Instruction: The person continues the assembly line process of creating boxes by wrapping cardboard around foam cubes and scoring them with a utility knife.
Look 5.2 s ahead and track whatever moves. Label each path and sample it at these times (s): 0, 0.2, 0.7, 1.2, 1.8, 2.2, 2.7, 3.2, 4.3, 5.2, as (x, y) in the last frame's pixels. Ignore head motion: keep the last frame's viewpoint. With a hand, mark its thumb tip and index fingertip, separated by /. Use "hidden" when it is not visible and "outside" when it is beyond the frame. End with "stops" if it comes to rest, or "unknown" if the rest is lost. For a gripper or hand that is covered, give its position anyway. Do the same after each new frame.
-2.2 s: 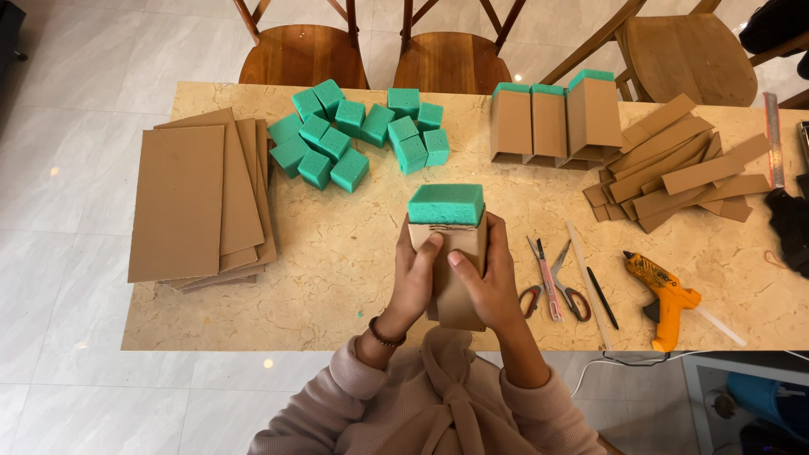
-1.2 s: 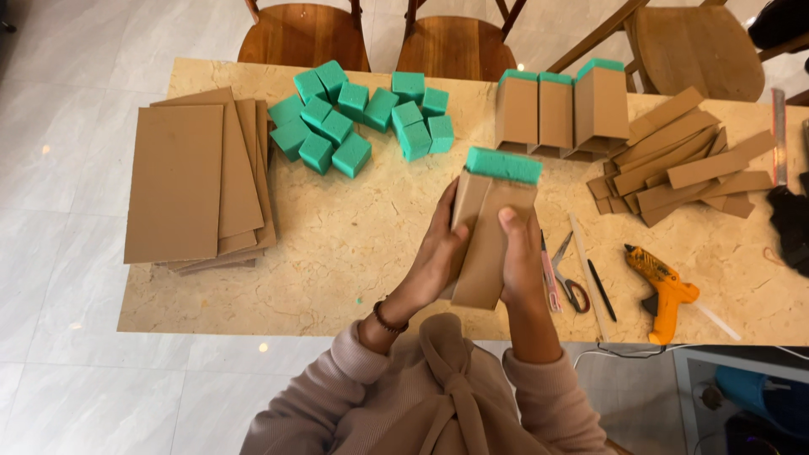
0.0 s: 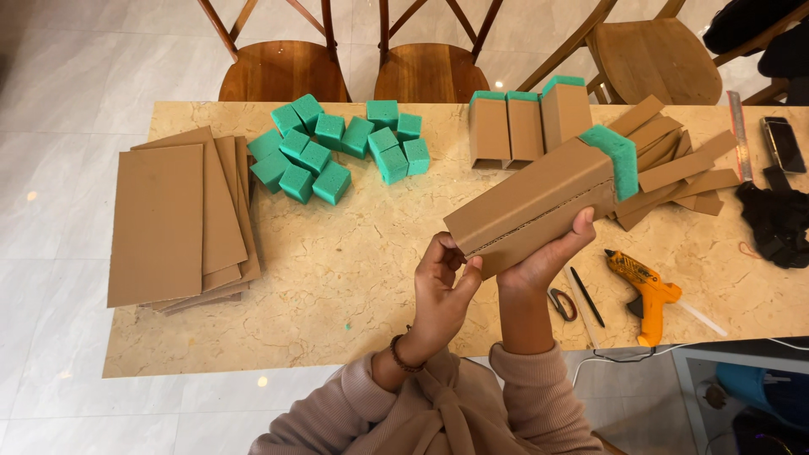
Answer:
cardboard box with green foam top: (541, 200) (542, 201) (542, 206) (537, 208) (546, 208) (534, 199) (531, 194) (531, 194) (518, 204) (514, 207)
left hand: (479, 266)/(473, 256) (468, 253)/(469, 244) (478, 260)/(470, 258) (485, 257)/(483, 241) (491, 248)/(491, 236) (486, 231)/(480, 230) (487, 241)/(479, 238) (490, 246)/(484, 229) (491, 261)/(482, 241) (492, 266)/(485, 244)
right hand: (594, 206)/(570, 187) (595, 202)/(571, 186) (591, 204)/(569, 193) (587, 208)/(560, 193) (601, 213)/(575, 194) (516, 222)/(524, 199) (495, 237)/(495, 230) (520, 217)/(518, 209) (546, 203)/(523, 189) (560, 198)/(530, 184)

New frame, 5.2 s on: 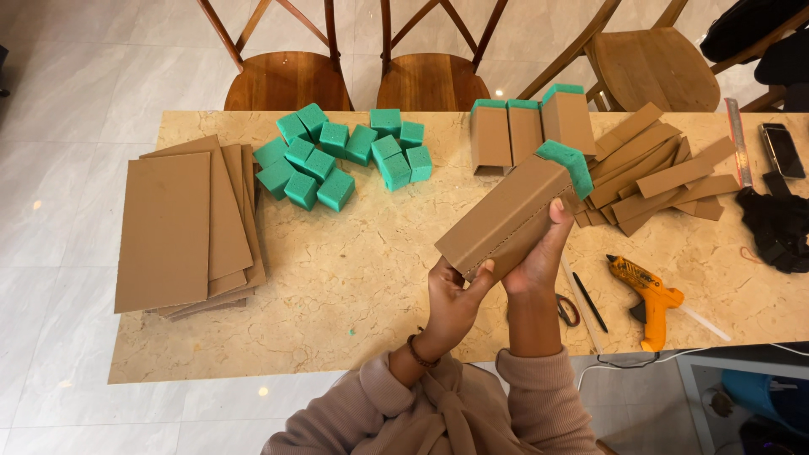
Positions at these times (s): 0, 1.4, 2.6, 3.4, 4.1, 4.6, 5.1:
cardboard box with green foam top: (514, 212) (458, 251) (481, 246) (475, 261) (477, 270) stops
left hand: (493, 270)/(486, 248) (434, 232)/(437, 191) (459, 260)/(444, 211) (433, 256)/(453, 214) (498, 321)/(445, 246) (493, 321)/(444, 245) (482, 319)/(445, 238)
right hand: (559, 203)/(530, 190) (489, 244)/(485, 209) (472, 271)/(480, 244) (518, 269)/(504, 220) (499, 301)/(509, 263) (516, 290)/(517, 274) (529, 283)/(532, 281)

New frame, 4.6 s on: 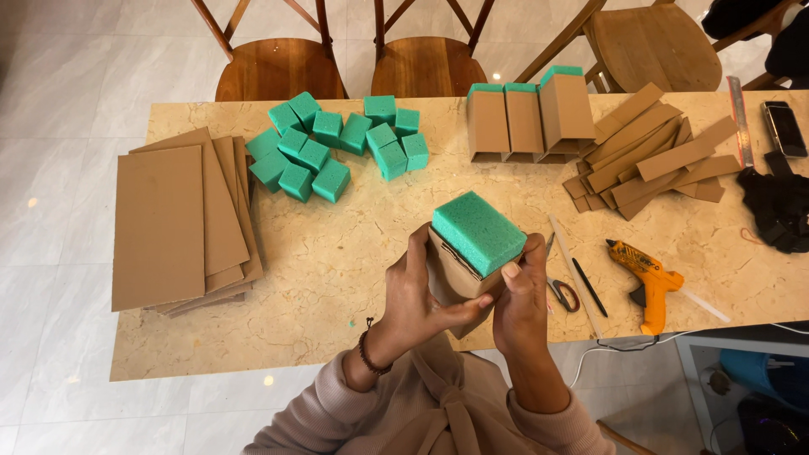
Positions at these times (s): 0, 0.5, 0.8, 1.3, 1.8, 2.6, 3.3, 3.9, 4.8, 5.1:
cardboard box with green foam top: (471, 259) (472, 258) (454, 259) (465, 225) (470, 240) (473, 246) (452, 235) (446, 243) (461, 259) (466, 209)
left hand: (490, 308)/(439, 232) (479, 307)/(440, 225) (446, 271)/(454, 207) (474, 281)/(423, 216) (478, 273)/(428, 229) (483, 280)/(435, 237) (467, 275)/(421, 208) (482, 283)/(419, 227) (493, 290)/(433, 237) (505, 255)/(437, 193)
right hand: (513, 276)/(514, 260) (527, 269)/(530, 266) (481, 279)/(483, 220) (459, 257)/(500, 216) (472, 268)/(510, 230) (521, 248)/(520, 246) (456, 261)/(494, 221) (467, 282)/(480, 248) (506, 270)/(509, 267) (525, 246)/(517, 223)

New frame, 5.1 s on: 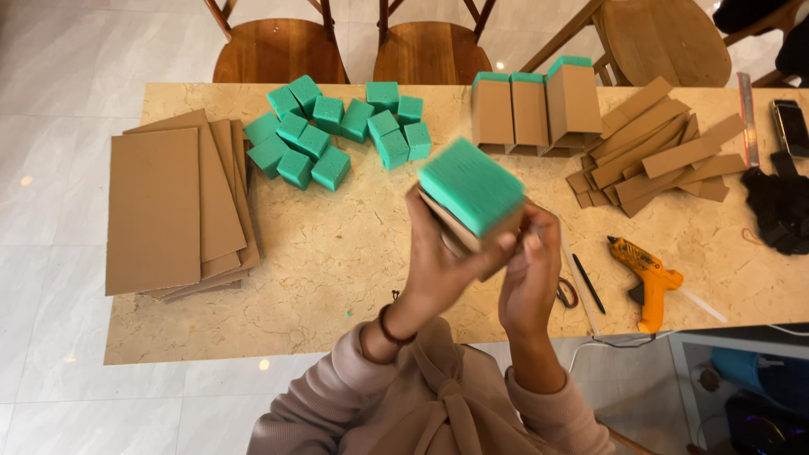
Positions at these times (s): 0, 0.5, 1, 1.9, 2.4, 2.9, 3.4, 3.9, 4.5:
cardboard box with green foam top: (470, 206) (466, 201) (492, 218) (527, 82) (544, 94) (537, 101) stops
flat cardboard sheet: (154, 210) (154, 210) (154, 210) (154, 210) (154, 210) (154, 210) (154, 210) (150, 203) (353, 197)
left hand: (510, 254)/(441, 188) (459, 216)/(436, 176) (471, 206)/(473, 190) (507, 107)/(485, 108) (413, 213)/(414, 205) (470, 261)/(427, 224) (256, 280)/(245, 271) (124, 281)/(120, 296) (238, 240)/(230, 241)
right hand: (530, 245)/(522, 221) (493, 245)/(505, 197) (523, 233)/(523, 199) (513, 117)/(544, 87) (521, 107)/(547, 88) (461, 222)/(435, 220) (460, 225)/(440, 222) (401, 252)/(398, 247) (336, 269)/(354, 240)

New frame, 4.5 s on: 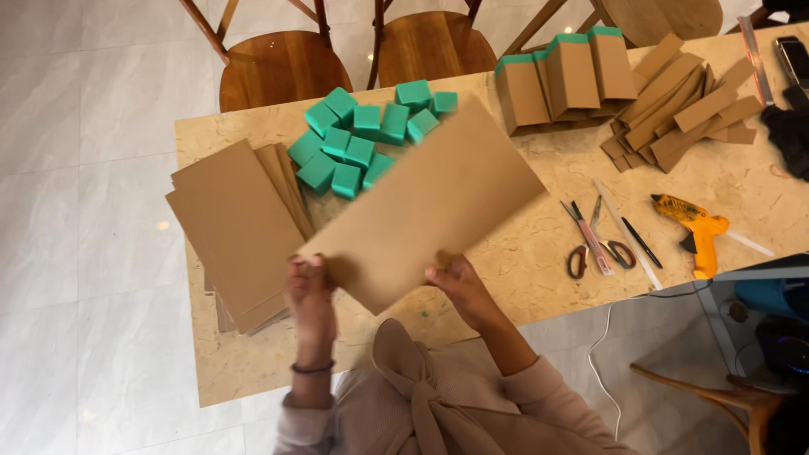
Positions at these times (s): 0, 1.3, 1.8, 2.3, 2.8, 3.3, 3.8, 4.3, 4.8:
flat cardboard sheet: (423, 206) (481, 250) (480, 243) (482, 241) (480, 239) (480, 236) stops
green foam cube: (457, 134) (457, 134) (457, 134) (457, 134) (457, 134) (457, 134) (457, 134) (485, 122) (476, 222)
left hand: (316, 268)/(310, 270) (445, 298)/(426, 279) (456, 295)/(450, 267) (434, 288)/(431, 259) (442, 290)/(432, 270) (442, 287)/(435, 276) (467, 180)/(454, 145) (493, 144)/(478, 116) (472, 229)/(461, 235)
right hand: (427, 279)/(431, 248) (580, 249)/(580, 235) (567, 249)/(558, 236) (581, 239)/(567, 230) (565, 248)/(556, 237) (544, 233)/(542, 219) (562, 225)/(556, 217) (581, 222)/(570, 216) (513, 248)/(515, 198)

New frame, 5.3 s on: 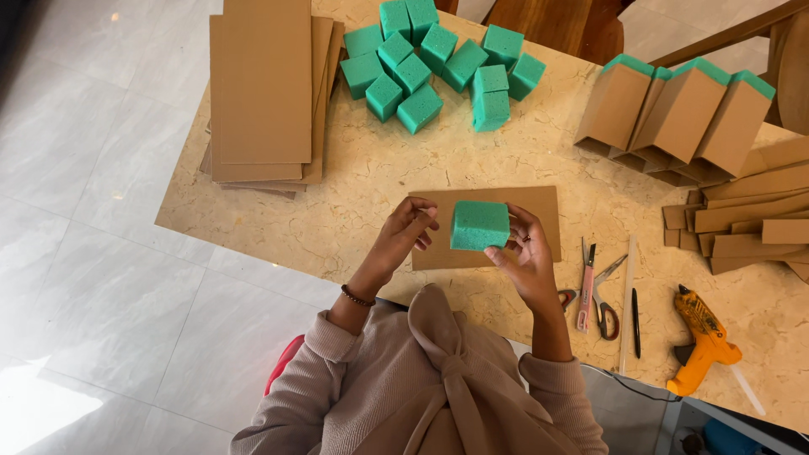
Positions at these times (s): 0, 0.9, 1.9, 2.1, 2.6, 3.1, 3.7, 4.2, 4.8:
green foam cube: (479, 226) (449, 214) (444, 221) (444, 222) (444, 223) (443, 220) (440, 208) (437, 200) (434, 200)
pink utility knife: (587, 291) (587, 291) (587, 291) (587, 291) (587, 291) (587, 291) (587, 291) (593, 274) (477, 228)
left hand: (437, 215)/(437, 215) (428, 225)/(418, 209) (428, 218)/(419, 212) (429, 218)/(418, 212) (428, 218)/(417, 210) (426, 218)/(410, 205) (433, 210)/(448, 198) (435, 223)/(448, 206) (431, 227)/(450, 210)
right hand: (485, 256)/(510, 211) (468, 210)/(471, 217) (457, 220)/(466, 221) (458, 220)/(465, 221) (460, 223)/(467, 222) (457, 219)/(465, 220) (452, 212)/(465, 212) (584, 278)/(604, 279) (470, 238)/(482, 220)

